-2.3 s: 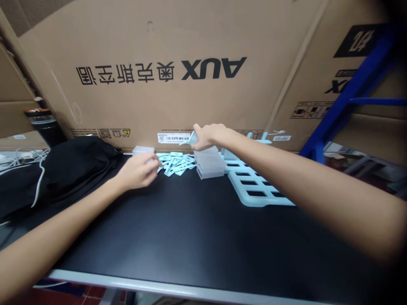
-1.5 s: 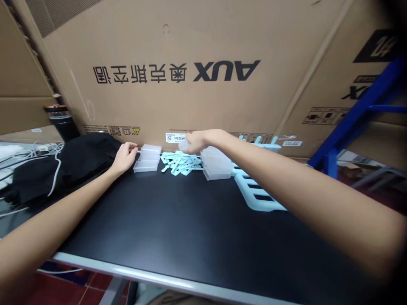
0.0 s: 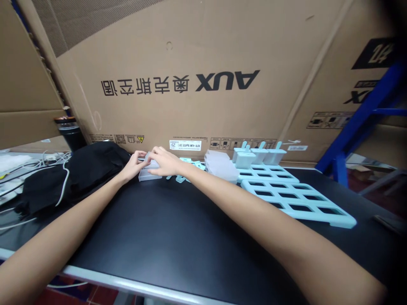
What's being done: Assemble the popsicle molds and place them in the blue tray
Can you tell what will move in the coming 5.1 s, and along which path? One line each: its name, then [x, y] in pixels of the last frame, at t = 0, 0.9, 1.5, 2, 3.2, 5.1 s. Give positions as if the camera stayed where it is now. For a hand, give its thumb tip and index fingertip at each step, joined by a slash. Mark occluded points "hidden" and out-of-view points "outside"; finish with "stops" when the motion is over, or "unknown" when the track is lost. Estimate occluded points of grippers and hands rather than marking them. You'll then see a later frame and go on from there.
left hand: [149, 162]/[146, 155] [150, 167]/[150, 158] [142, 155]/[142, 154] stops
right hand: [149, 171]/[148, 163] [231, 147]/[235, 143] [234, 164]/[250, 164] [235, 163]/[249, 164] [236, 164]/[249, 152] unknown

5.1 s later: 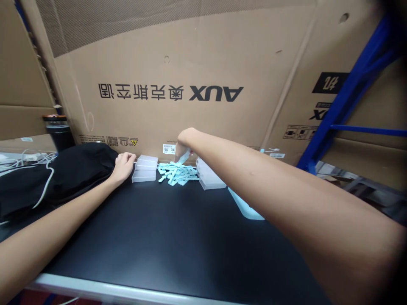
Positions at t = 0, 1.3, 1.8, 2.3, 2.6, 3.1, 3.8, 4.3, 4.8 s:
clear popsicle mold with blue lid: [259, 163] [259, 163] [259, 163] [257, 162] [256, 161] [258, 160] [203, 146] [186, 153] [165, 154]
left hand: [134, 155]/[136, 160] [130, 152]/[137, 155] [159, 179]/[159, 182] [202, 237]/[184, 233] [201, 227]/[185, 227] [200, 227]/[184, 228] [198, 222]/[184, 223] [198, 221]/[185, 222] [166, 165]/[158, 171]

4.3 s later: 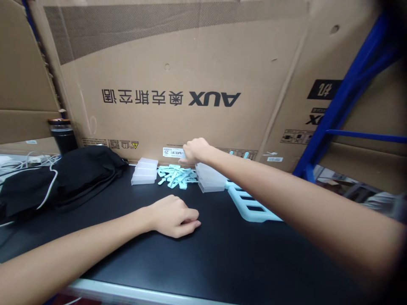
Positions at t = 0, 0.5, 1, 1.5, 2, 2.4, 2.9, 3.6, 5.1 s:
clear popsicle mold with blue lid: [185, 156] [165, 157] [146, 158] [148, 160] [148, 160] [148, 160] [148, 160] [148, 160] hidden
clear popsicle mold with blue lid: [242, 165] [242, 165] [242, 165] [242, 165] [243, 163] [243, 162] [246, 159] [193, 151] [143, 161]
left hand: [197, 223]/[183, 224] [165, 168]/[158, 174] [137, 155]/[133, 155] [136, 156]/[136, 156] [168, 173]/[169, 169] [194, 216]/[199, 216] [191, 213]/[195, 216] [190, 213]/[194, 215] [129, 148]/[131, 150]

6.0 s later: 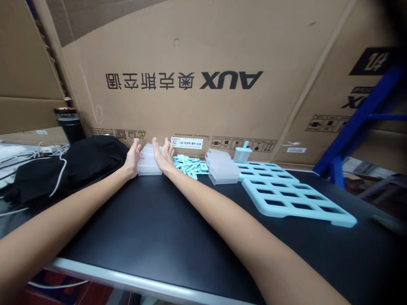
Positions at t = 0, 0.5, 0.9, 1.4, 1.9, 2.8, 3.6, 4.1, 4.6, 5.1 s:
clear popsicle mold with blue lid: [242, 155] [242, 155] [241, 154] [247, 148] [212, 134] [178, 141] hidden hidden hidden hidden
stack of clear molds: [149, 161] [151, 160] [151, 160] [151, 160] [151, 160] [151, 160] [150, 159] [157, 160] [166, 160] [169, 162]
stack of clear molds: [222, 167] [222, 167] [222, 167] [222, 167] [222, 167] [222, 167] [222, 167] [220, 166] [213, 165] [210, 164]
left hand: [137, 137]/[138, 138] [144, 157]/[139, 137] [145, 160]/[144, 136] [145, 160]/[144, 137] [144, 155]/[141, 138] [138, 150]/[141, 137] [144, 166]/[144, 141] [155, 173]/[155, 146] [163, 175]/[164, 148] [165, 180]/[179, 160]
right hand: [154, 138]/[166, 137] [251, 134]/[260, 132] [230, 159]/[242, 161] [237, 152]/[246, 153] [214, 141]/[215, 135] [174, 150]/[179, 140] [195, 162]/[201, 134] [218, 179]/[227, 143] [214, 179]/[218, 149] [212, 181]/[213, 162]

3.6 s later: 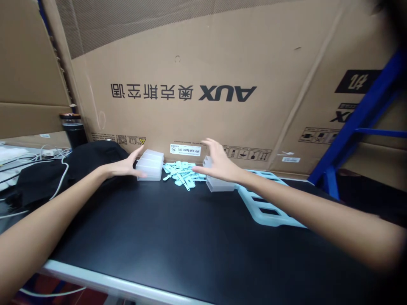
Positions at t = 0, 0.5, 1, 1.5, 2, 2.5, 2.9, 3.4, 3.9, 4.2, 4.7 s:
stack of clear molds: [150, 165] [157, 167] [165, 167] [168, 169] [162, 166] [158, 170] stops
stack of clear molds: [218, 179] [217, 175] [210, 173] [207, 173] [205, 174] [200, 173] [209, 175] [204, 177] [211, 173] stops
clear mold shell: hidden hidden hidden [176, 198] [177, 191] [167, 190] [167, 190] [179, 191] [176, 192] [174, 193] [169, 194]
clear mold shell: hidden hidden hidden hidden hidden hidden hidden hidden hidden [211, 168] [217, 197]
light blue slotted lid: hidden hidden hidden [188, 191] [188, 191] [188, 191] [188, 191] [188, 191] [194, 195] [198, 212] [203, 216]
left hand: [144, 172]/[145, 147] [154, 179]/[155, 152] [161, 182]/[164, 155] [164, 186]/[178, 167] [176, 202]/[186, 189] [160, 166]/[157, 161] [153, 168]/[151, 168] [189, 199]/[186, 190] [192, 202]/[193, 198] [199, 214]/[198, 212] [198, 222]/[202, 206]
right hand: [193, 170]/[200, 143] [216, 187]/[224, 153] [211, 187]/[216, 158] [209, 188]/[211, 170] [207, 188]/[212, 174] [202, 187]/[205, 173] [213, 186]/[217, 172] [193, 177]/[201, 162] [188, 161]/[189, 154] [210, 173]/[207, 162] [223, 195]/[224, 193]

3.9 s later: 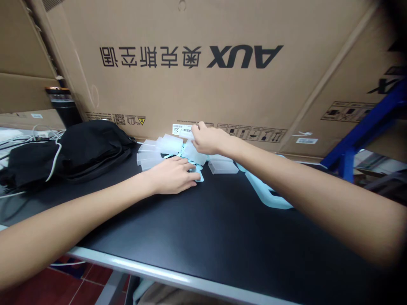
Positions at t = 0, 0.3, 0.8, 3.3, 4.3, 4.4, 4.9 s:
clear mold shell: [179, 173] [176, 173] [167, 174] stops
clear mold shell: hidden [219, 147] [226, 178] [198, 157] hidden hidden [206, 212]
light blue slotted lid: [199, 175] [204, 193] [212, 197] [182, 141] [220, 210] [225, 235] [222, 218]
light blue popsicle stick: hidden hidden hidden hidden hidden [196, 172] [215, 136]
clear mold shell: hidden hidden hidden [251, 152] [251, 152] [251, 152] [242, 149]
left hand: [196, 183]/[197, 179] [204, 195]/[202, 193] [203, 203]/[208, 187] [190, 148]/[178, 133] [219, 218]/[220, 210] [221, 242]/[227, 236] [227, 238]/[234, 215]
right hand: [192, 140]/[194, 133] [218, 152]/[214, 140] [234, 175]/[234, 173] unknown

